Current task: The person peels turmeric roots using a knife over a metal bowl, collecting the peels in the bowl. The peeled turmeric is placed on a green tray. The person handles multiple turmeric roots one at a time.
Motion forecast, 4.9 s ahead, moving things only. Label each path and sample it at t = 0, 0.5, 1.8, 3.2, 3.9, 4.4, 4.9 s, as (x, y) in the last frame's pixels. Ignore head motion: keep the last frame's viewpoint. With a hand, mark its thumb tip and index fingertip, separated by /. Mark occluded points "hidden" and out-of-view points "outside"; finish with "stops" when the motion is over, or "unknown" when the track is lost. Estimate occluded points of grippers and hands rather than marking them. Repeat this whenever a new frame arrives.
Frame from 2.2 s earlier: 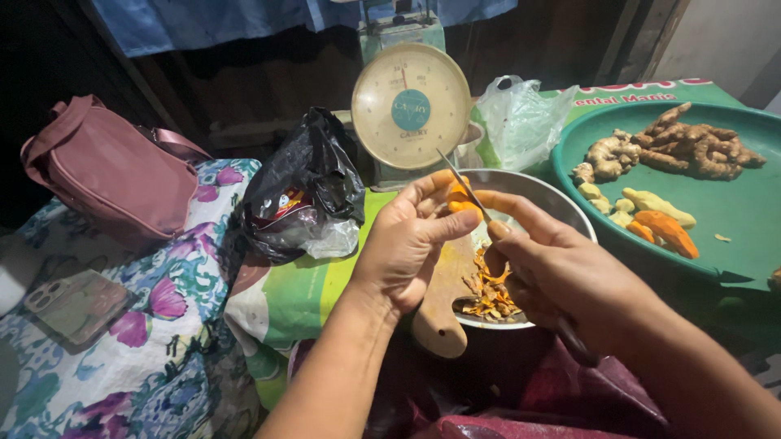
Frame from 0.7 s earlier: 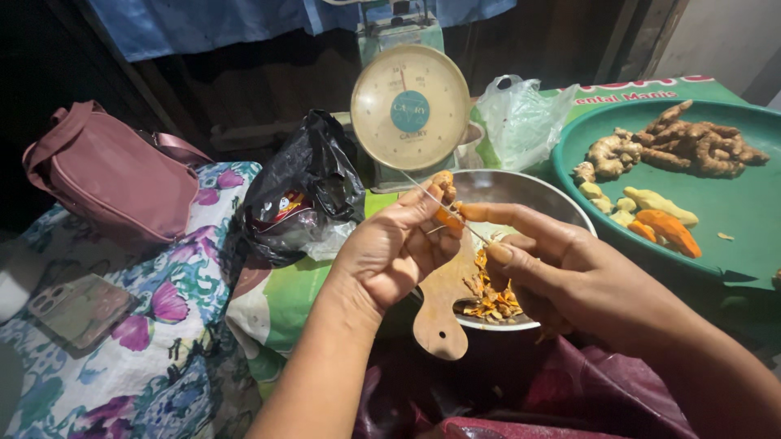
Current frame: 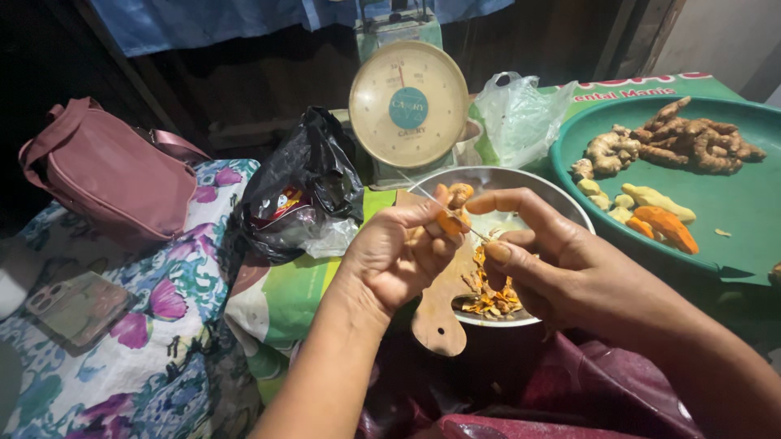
small kitchen knife: (483, 238) (503, 245) (490, 237) (492, 220) (509, 240) (500, 244) (474, 229)
orange partly peeled turmeric root: (454, 212) (462, 216) (459, 219) (477, 213) (486, 205) (469, 201) (442, 190)
left hand: (441, 194)/(459, 191) (444, 201)/(459, 206) (442, 213)/(453, 210) (454, 216)/(457, 199) (469, 221)/(462, 206) (456, 221)/(452, 201) (438, 204)/(433, 192)
right hand: (493, 248)/(474, 218) (511, 227)/(481, 204) (493, 248)/(475, 221) (507, 244)/(485, 212) (523, 269)/(502, 222) (511, 262)/(490, 226) (484, 245)/(463, 209)

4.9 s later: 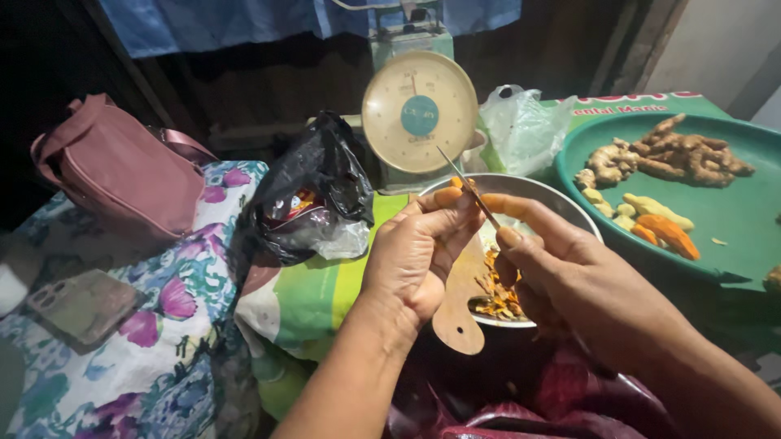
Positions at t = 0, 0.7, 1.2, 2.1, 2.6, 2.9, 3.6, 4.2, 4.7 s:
small kitchen knife: (498, 227) (495, 208) (539, 207) (510, 209) (518, 207) (543, 215) (479, 228) (460, 229) (479, 234)
orange partly peeled turmeric root: (465, 190) (480, 190) (480, 198) (485, 199) (490, 203) (476, 201) (437, 191) (438, 210) (459, 219)
left hand: (462, 203)/(455, 192) (468, 192)/(473, 189) (458, 193)/(476, 194) (475, 194)/(495, 181) (475, 189)/(494, 193) (474, 205)/(475, 186) (424, 219)/(438, 178) (429, 219)/(440, 196) (451, 220)/(457, 197)
right hand: (508, 241)/(486, 208) (504, 222)/(489, 199) (542, 188)/(506, 186) (511, 220)/(498, 200) (528, 213)/(504, 194) (544, 196)/(528, 226) (494, 235)/(477, 210) (464, 239)/(457, 216) (485, 243)/(473, 200)

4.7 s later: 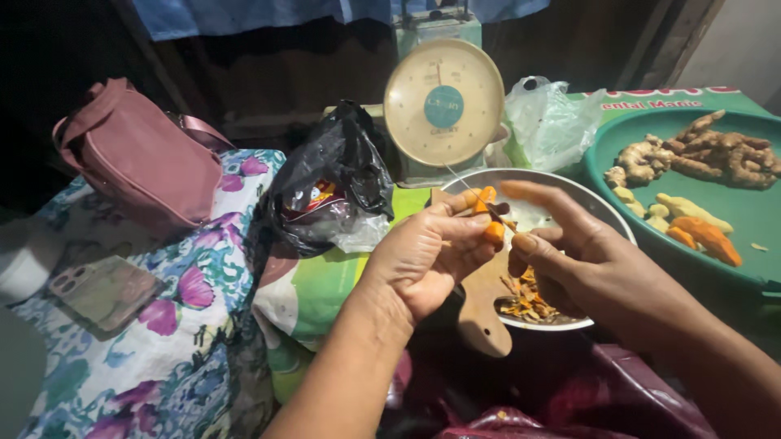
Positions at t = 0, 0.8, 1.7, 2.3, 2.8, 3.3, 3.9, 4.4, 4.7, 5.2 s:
small kitchen knife: (511, 232) (564, 200) (534, 246) (542, 235) (539, 235) (576, 230) (544, 228) (553, 233) (539, 224) (566, 215)
orange partly peeled turmeric root: (491, 216) (514, 209) (491, 189) (507, 203) (506, 207) (505, 211) (509, 187) (522, 193) (516, 198) (506, 192)
left hand: (483, 217)/(488, 193) (502, 215)/(500, 192) (470, 169)/(487, 176) (494, 200)/(504, 198) (486, 213)/(500, 211) (486, 208)/(506, 212) (509, 195)/(509, 161) (517, 201)/(526, 170) (508, 201)/(517, 174) (502, 188)/(499, 171)
right hand: (519, 242)/(505, 196) (581, 205)/(557, 216) (555, 251)/(521, 241) (546, 241)/(520, 212) (548, 253)/(530, 211) (581, 213)/(547, 212) (549, 237)/(528, 201) (566, 228)/(540, 204) (550, 232)/(522, 200) (575, 214)/(556, 212)

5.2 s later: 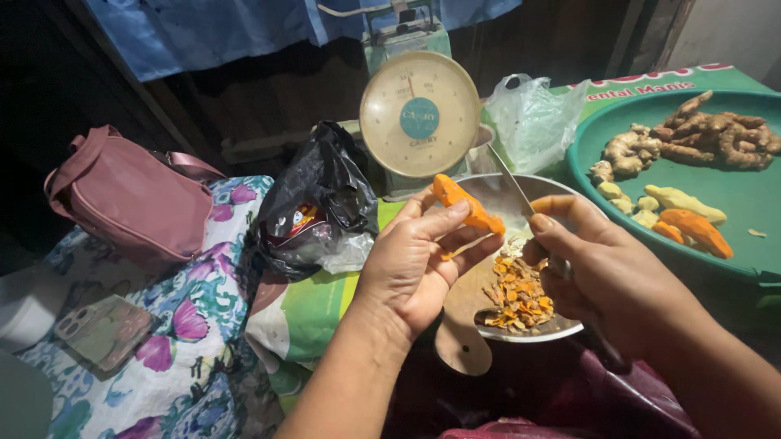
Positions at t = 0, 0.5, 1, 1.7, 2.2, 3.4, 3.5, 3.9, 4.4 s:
small kitchen knife: (537, 222) (495, 234) (510, 244) (543, 227) (497, 232) (547, 227) (543, 230) (495, 235) (514, 244)
orange partly peeled turmeric root: (467, 206) (449, 200) (450, 197) (462, 216) (467, 214) (463, 222) (465, 224) (461, 210) (465, 208)
left hand: (461, 204)/(460, 185) (462, 210)/(433, 182) (470, 206)/(438, 182) (443, 209)/(446, 207) (460, 210)/(462, 190) (452, 210)/(461, 192) (454, 214)/(464, 197) (458, 212)/(446, 201) (466, 211)/(460, 191)
right hand: (543, 221)/(528, 219) (503, 247)/(481, 208) (517, 234)/(492, 213) (548, 207)/(519, 215) (497, 247)/(481, 206) (560, 212)/(532, 196) (542, 209)/(517, 229) (506, 255)/(486, 214) (516, 229)/(497, 207)

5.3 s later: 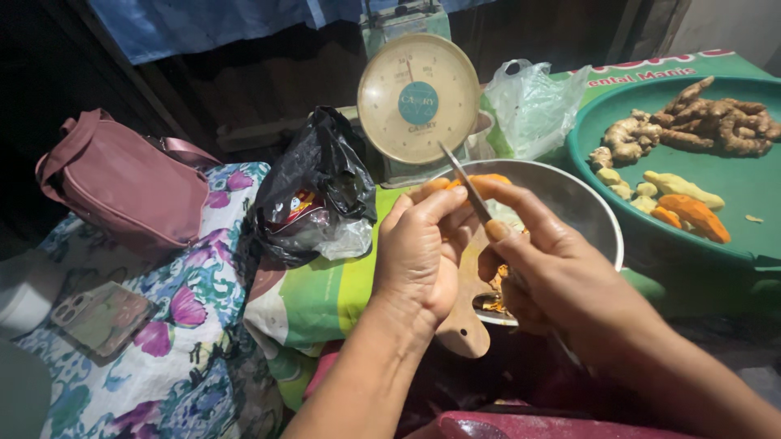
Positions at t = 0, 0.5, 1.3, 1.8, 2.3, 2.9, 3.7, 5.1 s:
small kitchen knife: (489, 224) (536, 212) (537, 209) (544, 206) (557, 249) (716, 176) hidden hidden
orange partly peeled turmeric root: (477, 183) (474, 199) (504, 186) (478, 192) (478, 236) (662, 180) (689, 179) (595, 164)
round green plastic tray: (715, 174) (715, 174) (715, 174) (715, 174) (715, 174) (715, 174) (715, 174) (780, 162)
round metal bowl: (516, 243) (516, 243) (516, 243) (516, 243) (516, 243) (516, 243) (516, 243) (500, 224)
left hand: (455, 193)/(443, 184) (460, 193)/(454, 189) (507, 183)/(480, 179) (483, 183)/(459, 185) (481, 225)/(465, 223) (516, 234)/(507, 229) (570, 242)/(567, 238) (581, 240)/(571, 233)
right hand: (494, 235)/(476, 190) (540, 213)/(531, 224) (528, 221)/(518, 180) (547, 199)/(524, 198) (517, 266)/(513, 241) (681, 193)/(697, 186) (663, 225)/(679, 208) (645, 203)/(657, 200)

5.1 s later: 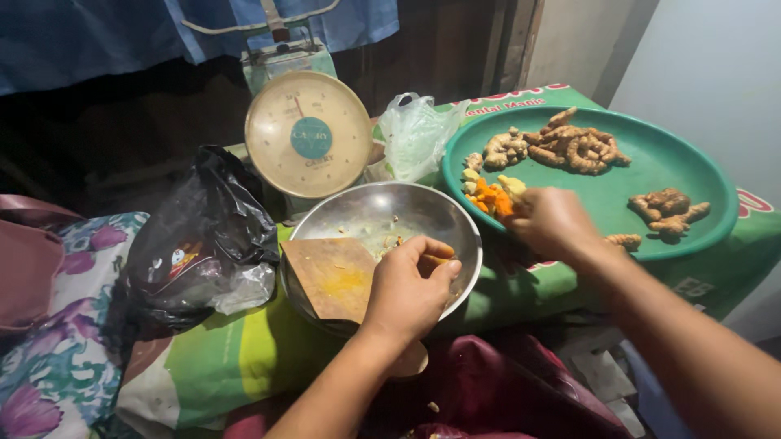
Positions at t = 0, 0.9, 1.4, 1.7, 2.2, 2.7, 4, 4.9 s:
small kitchen knife: hidden (547, 247) (533, 261) (523, 235) (517, 220) (439, 222) (386, 267) (393, 275)
brown unpeeled turmeric root: (620, 243) (620, 243) (620, 243) (501, 258) (486, 223) (364, 265) (315, 255) (323, 249)
round green plastic tray: (589, 183) (578, 205) (583, 213) (544, 223) stops
round metal bowl: (382, 259) (358, 262) (356, 264) (355, 276) stops
left hand: (455, 264)/(447, 259) (445, 288)/(431, 269) (433, 312)/(445, 285) (438, 323)/(456, 297) (460, 276)/(448, 261) (382, 243)/(393, 237) (341, 239)/(330, 232) (345, 241)/(333, 224)
right hand: (507, 223)/(516, 219) (544, 293)/(569, 267) (515, 296)/(547, 277) (500, 265)/(519, 242) (490, 239)/(503, 243) (431, 229)/(408, 230) (395, 284)/(383, 258) (394, 287)/(379, 265)

